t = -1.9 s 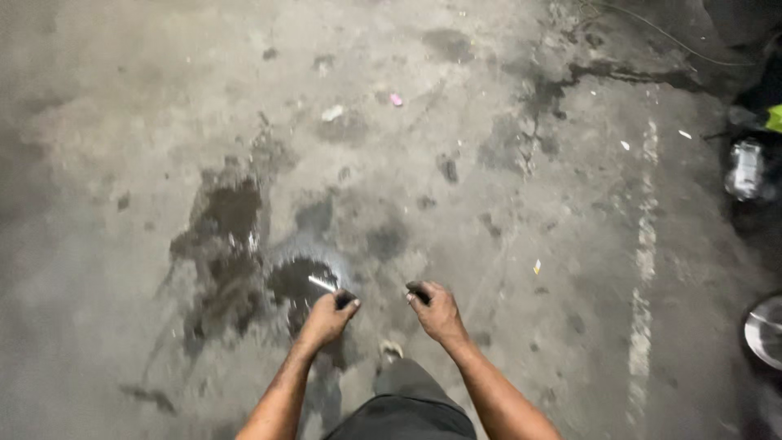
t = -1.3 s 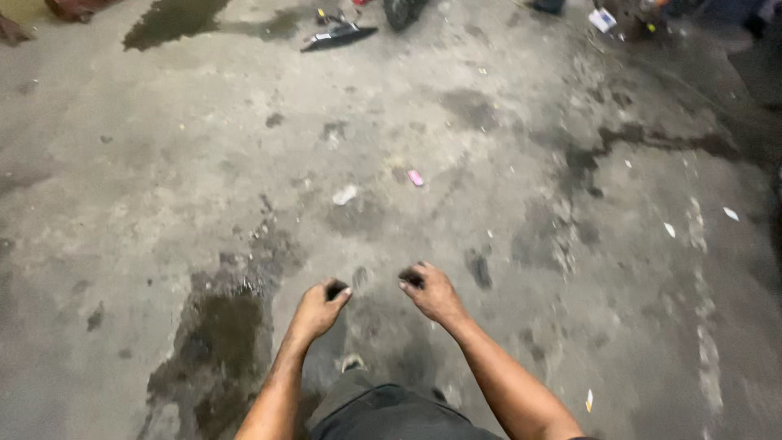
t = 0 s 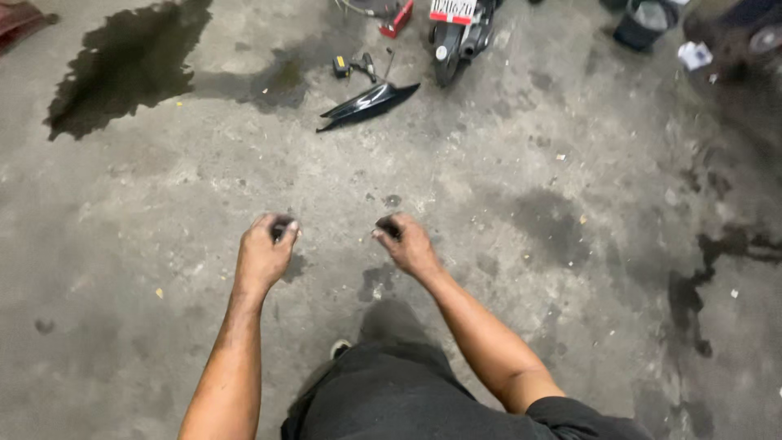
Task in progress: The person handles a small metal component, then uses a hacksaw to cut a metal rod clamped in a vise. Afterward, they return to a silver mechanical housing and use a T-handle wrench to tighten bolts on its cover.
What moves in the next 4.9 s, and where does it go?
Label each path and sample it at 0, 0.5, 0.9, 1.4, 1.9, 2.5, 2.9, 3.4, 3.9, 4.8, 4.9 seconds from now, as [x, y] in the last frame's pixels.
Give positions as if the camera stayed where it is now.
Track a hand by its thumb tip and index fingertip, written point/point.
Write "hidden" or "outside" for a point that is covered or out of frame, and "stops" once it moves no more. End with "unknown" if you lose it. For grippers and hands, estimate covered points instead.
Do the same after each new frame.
left hand: [294, 225]/[290, 222] [224, 41]/[223, 43] outside outside outside outside outside outside outside outside outside
right hand: [374, 233]/[379, 226] [298, 42]/[305, 42] outside outside outside outside outside outside outside outside outside

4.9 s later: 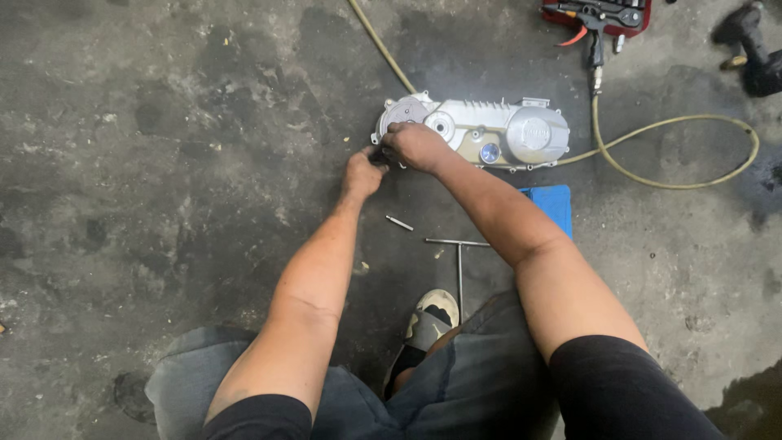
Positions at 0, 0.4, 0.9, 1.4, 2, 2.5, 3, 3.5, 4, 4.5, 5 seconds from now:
left hand: [386, 167]/[380, 147] [389, 167]/[382, 149] [391, 167]/[386, 148] [392, 168]/[387, 149] [395, 168]/[387, 148] [395, 168]/[386, 147] [393, 171]/[384, 150] [368, 148]/[363, 152] [376, 120]/[368, 131] [412, 98]/[409, 114] [449, 102]/[438, 105]
right hand: [390, 153]/[386, 146] [391, 156]/[391, 146] [391, 151]/[392, 144] [394, 159]/[394, 147] [389, 152]/[392, 145] [395, 155]/[392, 144] [394, 152]/[388, 146] [388, 152]/[392, 142] [388, 152]/[390, 145] [421, 135]/[422, 120] [451, 134]/[449, 119]

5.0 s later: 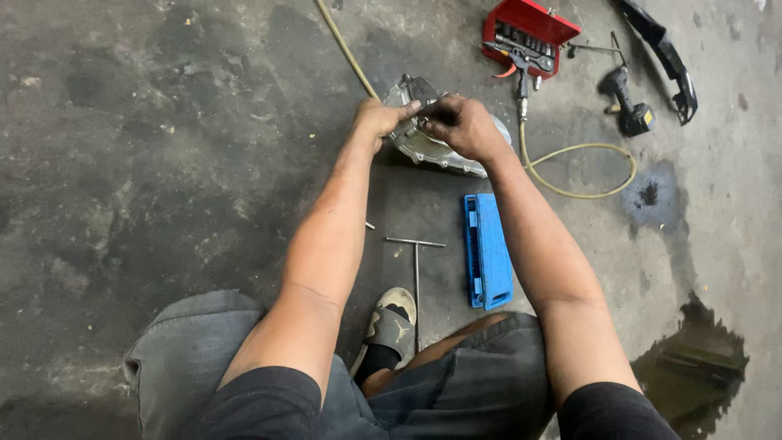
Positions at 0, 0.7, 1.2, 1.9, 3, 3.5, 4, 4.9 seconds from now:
left hand: [418, 105]/[406, 109] [416, 106]/[401, 111] [413, 106]/[399, 114] [411, 108]/[397, 117] [409, 109]/[395, 119] stops
right hand: [427, 129]/[425, 116] [427, 125]/[426, 113] [422, 124]/[422, 114] [421, 125]/[423, 118] [417, 128]/[420, 121] [415, 129]/[416, 121] [415, 130]/[418, 124] [407, 121]/[424, 126]

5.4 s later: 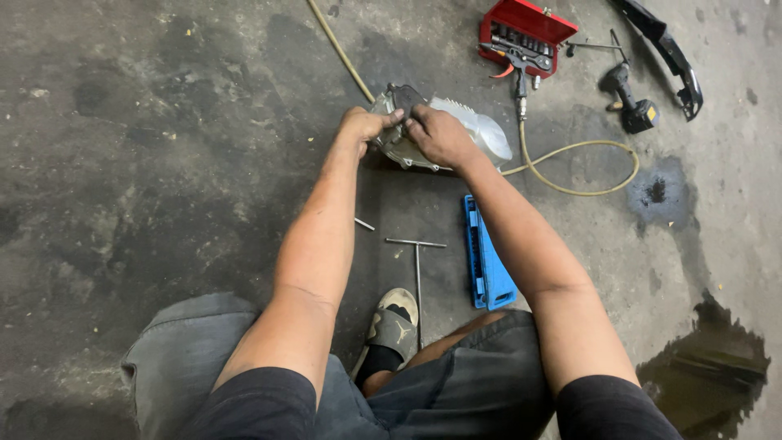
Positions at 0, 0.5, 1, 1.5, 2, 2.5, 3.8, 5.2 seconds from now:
silver transmission cover: [440, 131] [438, 133] [441, 136] [432, 141] [421, 136] [415, 135] [419, 138] [422, 144]
T-handle wrench: [418, 275] [418, 275] [418, 275] [428, 263] [487, 71] [422, 82] [380, 89] [387, 99]
left hand: [402, 112]/[390, 123] [399, 117]/[388, 127] [396, 122]/[376, 132] [380, 129]/[366, 138] [354, 116]/[339, 109] [346, 118]/[329, 113] [359, 144]/[357, 132] [381, 133]/[385, 123]
right hand: [408, 122]/[414, 120] [403, 129]/[409, 126] [453, 192]/[458, 192] [419, 246]/[429, 239] [472, 81]/[485, 78] [432, 78]/[436, 78] [373, 106]/[371, 87] [407, 85]/[404, 53]

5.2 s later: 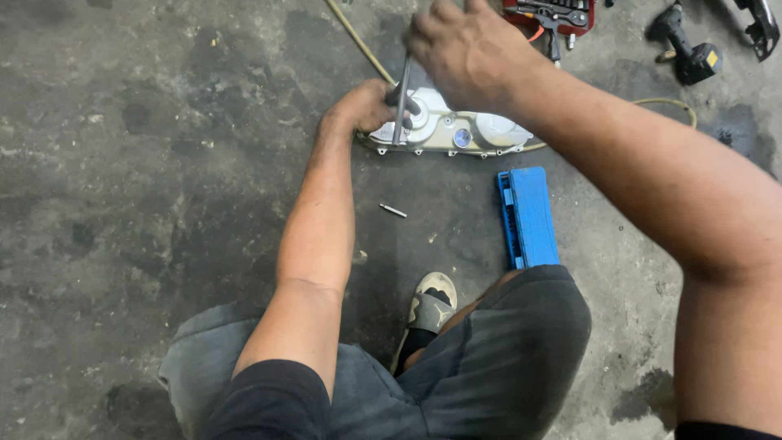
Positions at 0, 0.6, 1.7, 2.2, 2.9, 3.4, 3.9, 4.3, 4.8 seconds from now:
T-handle wrench: [403, 89] [409, 90] [405, 74] [397, 65] [392, 64] stops
left hand: [405, 118]/[408, 108] [408, 114]/[407, 108] [402, 96]/[404, 87] [395, 90]/[399, 84] [394, 91]/[393, 82] [390, 95]/[388, 90] [386, 94]/[390, 89] [386, 90]/[385, 88] [386, 100]/[391, 94]
right hand: [426, 67]/[420, 34] [417, 79]/[405, 55] [418, 67]/[418, 40] [415, 60]/[418, 32] [391, 42]/[403, 42] [375, 57]/[402, 65] [378, 29]/[400, 15] [375, 55]/[403, 55] [396, 36]/[415, 31]

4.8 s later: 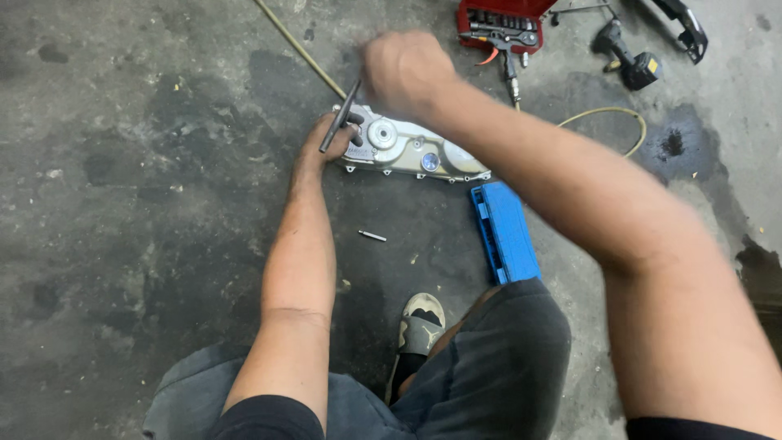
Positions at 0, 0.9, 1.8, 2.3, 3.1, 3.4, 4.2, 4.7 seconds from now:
left hand: [355, 130]/[359, 124] [354, 129]/[354, 120] [355, 133]/[354, 128] [355, 132]/[358, 124] [355, 131]/[356, 124] [353, 133]/[357, 124] [349, 129]/[350, 121] [363, 125]/[360, 107]
right hand: [356, 74]/[375, 68] [349, 90]/[342, 67] [355, 109]/[363, 91] [347, 100]/[360, 84] [353, 87]/[366, 77] [362, 85]/[356, 59] [356, 86]/[337, 56] [347, 77]/[377, 80]

